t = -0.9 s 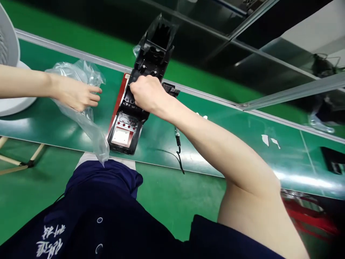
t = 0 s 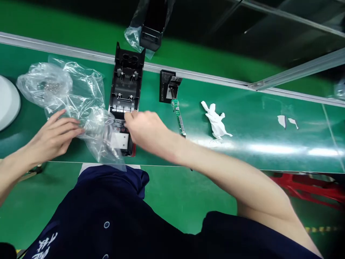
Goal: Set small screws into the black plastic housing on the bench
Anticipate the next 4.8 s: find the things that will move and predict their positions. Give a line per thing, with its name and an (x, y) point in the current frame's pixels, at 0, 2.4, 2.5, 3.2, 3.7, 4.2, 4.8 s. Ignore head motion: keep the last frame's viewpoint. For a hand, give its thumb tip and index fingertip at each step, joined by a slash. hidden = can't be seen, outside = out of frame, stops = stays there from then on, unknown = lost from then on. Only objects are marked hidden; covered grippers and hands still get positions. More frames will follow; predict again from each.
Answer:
empty clear plastic bag: (89, 108) (96, 92) stops
small metal screw: hidden hidden hidden (133, 136) (139, 136) (136, 127) (129, 121)
small metal screw: hidden hidden hidden (113, 134) (140, 169) (107, 125) (114, 131)

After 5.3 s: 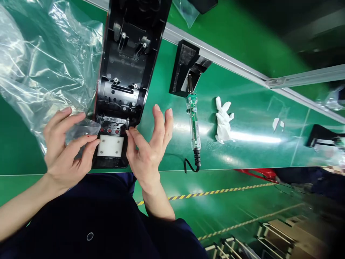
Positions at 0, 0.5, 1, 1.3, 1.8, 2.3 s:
small metal screw: (99, 138) (91, 147) (95, 146) (82, 143) (105, 123) (111, 115)
left hand: (98, 139)/(95, 136) (88, 144)/(90, 140) (89, 144)/(94, 140) (80, 136)/(89, 139) (97, 126)/(107, 126) (112, 115)/(109, 116)
right hand: (135, 129)/(131, 129) (129, 125)/(130, 120) (129, 127)/(130, 120) (136, 137)/(134, 127) (144, 149)/(141, 140) (153, 149)/(148, 139)

